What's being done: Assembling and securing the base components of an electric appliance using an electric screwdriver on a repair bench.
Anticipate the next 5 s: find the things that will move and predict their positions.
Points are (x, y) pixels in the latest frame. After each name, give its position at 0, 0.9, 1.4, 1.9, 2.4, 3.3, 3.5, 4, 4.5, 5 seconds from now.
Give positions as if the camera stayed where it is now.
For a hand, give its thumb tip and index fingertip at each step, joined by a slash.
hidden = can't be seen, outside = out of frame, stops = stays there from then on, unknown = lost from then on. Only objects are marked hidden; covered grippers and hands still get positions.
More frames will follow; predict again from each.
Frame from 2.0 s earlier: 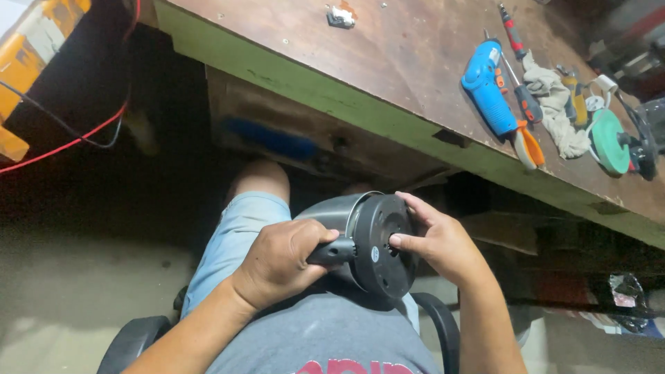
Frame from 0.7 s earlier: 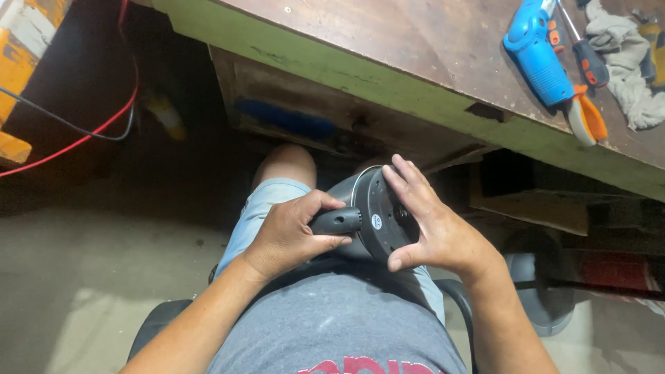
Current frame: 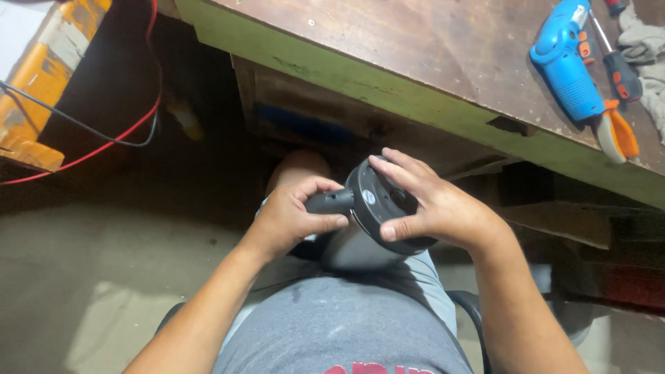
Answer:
stainless steel kettle with black handle: (351, 237) (353, 236) (355, 237) (349, 234) (323, 295) (307, 261) (306, 265) hidden hidden hidden
round black kettle base cover: (391, 205) (388, 198) (385, 192) (377, 183) (339, 236) (321, 242) stops
left hand: (346, 223)/(341, 191) (344, 212)/(340, 180) (343, 211)/(338, 180) (331, 205)/(325, 173) (272, 243)/(277, 191) (293, 318)/(265, 195) (293, 315)/(268, 195) (287, 248)/(268, 191) (303, 243)/(277, 189) (301, 253)/(282, 189)
right hand: (376, 241)/(376, 162) (365, 218)/(366, 153) (359, 205)/(358, 150) (370, 202)/(363, 143) (363, 272)/(363, 183) (378, 290)/(354, 188) (371, 295)/(358, 190) (374, 284)/(351, 186) (362, 223)/(345, 180) (360, 221)/(343, 181)

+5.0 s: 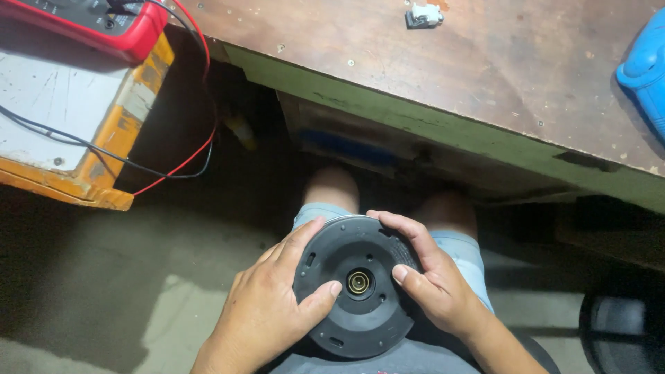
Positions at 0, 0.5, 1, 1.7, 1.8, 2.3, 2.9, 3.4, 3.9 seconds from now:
stainless steel kettle with black handle: hidden hidden hidden hidden hidden hidden (329, 315) (317, 271) (314, 264)
round black kettle base cover: (357, 286) (359, 286) (356, 281) (355, 286) (355, 286) (353, 284) (337, 275) (272, 248) (264, 254)
left hand: (334, 290)/(318, 221) (340, 288)/(314, 218) (337, 283)/(316, 220) (340, 271)/(319, 226) (341, 273)/(320, 227) (324, 262)/(310, 222) (305, 260)/(293, 219) (283, 271)/(249, 191) (269, 336)/(250, 185)
right hand: (395, 266)/(380, 218) (379, 273)/(377, 209) (374, 268)/(369, 214) (369, 287)/(368, 211) (373, 300)/(372, 209) (372, 262)/(369, 214) (381, 238)/(351, 204) (317, 239)/(290, 183) (317, 317)/(300, 203)

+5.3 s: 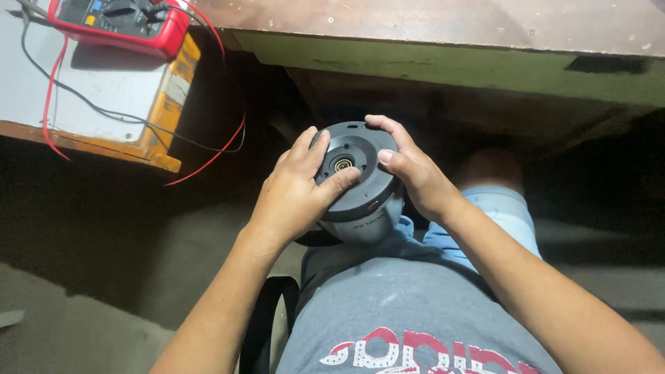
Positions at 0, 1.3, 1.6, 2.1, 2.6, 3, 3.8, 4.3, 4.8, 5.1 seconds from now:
round black kettle base cover: (349, 169) (362, 229) (359, 225) (346, 224) (348, 223) (353, 215) (349, 188) (341, 205) (341, 205) (345, 200)
left hand: (356, 173)/(327, 133) (376, 282)/(331, 180) (369, 280)/(339, 180) (322, 220)/(316, 174) (326, 207)/(319, 182) (331, 210)/(321, 178) (328, 192)/(315, 168) (318, 202)/(309, 177) (338, 195)/(325, 159) (342, 198)/(346, 157)
right hand: (379, 154)/(364, 119) (393, 221)/(382, 173) (385, 207)/(377, 169) (369, 199)/(361, 165) (366, 192)/(357, 165) (376, 172)/(360, 159) (370, 136)/(350, 138) (359, 157)/(342, 152) (358, 160)/(342, 152) (364, 168)/(353, 158)

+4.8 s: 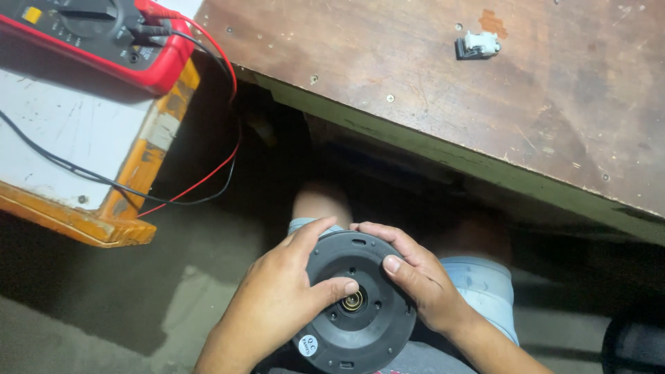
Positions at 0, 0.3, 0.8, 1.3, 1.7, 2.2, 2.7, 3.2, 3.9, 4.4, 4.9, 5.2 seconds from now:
round black kettle base cover: (353, 301) (354, 287) (361, 247) (351, 288) (346, 295) (349, 299) stops
left hand: (351, 287)/(334, 229) (351, 286)/(358, 230) (344, 259)/(356, 222) (355, 270)/(355, 220) (350, 273)/(353, 223) (353, 277)/(353, 224) (354, 277)/(355, 225) (352, 278)/(354, 225) (348, 275)/(349, 222) (348, 278)/(348, 226) (339, 259)/(346, 226) (332, 254)/(347, 225)
right hand: (385, 260)/(358, 230) (386, 263)/(364, 230) (597, 49)/(585, 41) outside (549, 73)/(555, 76) (380, 308)/(378, 301) (385, 309)/(381, 310) (379, 306)/(380, 313) (381, 300)/(377, 298) (392, 298)/(393, 259) (391, 294)/(394, 239) (380, 303)/(393, 239)

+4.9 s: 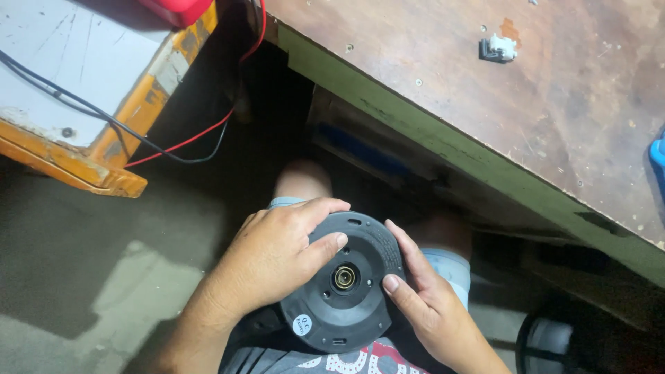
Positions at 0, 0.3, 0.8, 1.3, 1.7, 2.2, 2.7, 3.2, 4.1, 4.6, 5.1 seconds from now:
stainless steel kettle with black handle: hidden hidden (332, 303) (342, 297) (377, 291) (375, 296) (341, 300) (333, 302) (328, 310) stops
round black kettle base cover: (344, 280) (344, 281) (338, 285) (340, 277) (317, 257) (314, 280) (337, 287) (333, 288) (335, 290) (336, 285) (341, 283)
small silver screw: (369, 282) (369, 282) (369, 282) (372, 277) (351, 254) (352, 276) (378, 289) (371, 291) (373, 297) stops
left hand: (342, 239)/(347, 209) (338, 233)/(349, 207) (338, 276)/(346, 212) (332, 260)/(339, 202) (316, 239)/(315, 186) (313, 261)/(306, 203) (330, 272)/(330, 205) (331, 272)/(335, 216) (335, 271)/(340, 211) (340, 268)/(344, 208) (314, 242)/(335, 208)
right hand: (386, 277)/(388, 226) (373, 285)/(387, 226) (392, 266)/(388, 238) (420, 251)/(386, 236) (383, 273)/(376, 245) (375, 281)/(367, 256) (398, 289)/(387, 237) (397, 303)/(383, 243) (366, 369)/(399, 253) (366, 360)/(398, 250) (372, 351)/(396, 244)

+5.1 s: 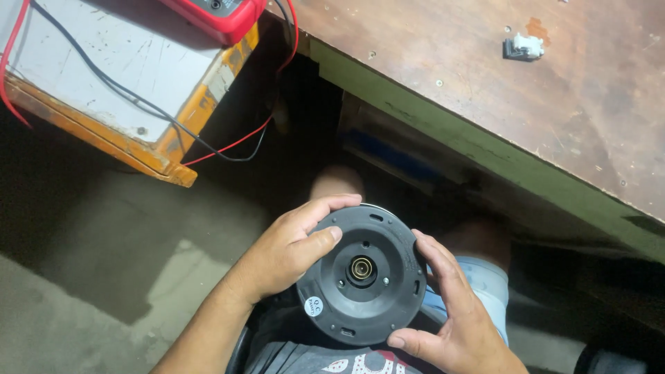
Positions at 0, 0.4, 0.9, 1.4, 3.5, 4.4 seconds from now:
round black kettle base cover: (362, 272) (364, 271) (364, 272) (358, 272) (393, 257) (393, 260)
left hand: (336, 230)/(358, 202) (339, 230)/(357, 202) (348, 237)/(358, 203) (358, 238)/(353, 204) (415, 306)/(426, 209) (419, 309)/(425, 212)
right hand: (391, 341)/(418, 239) (396, 336)/(419, 235) (396, 334)/(415, 230) (396, 325)/(409, 228) unknown

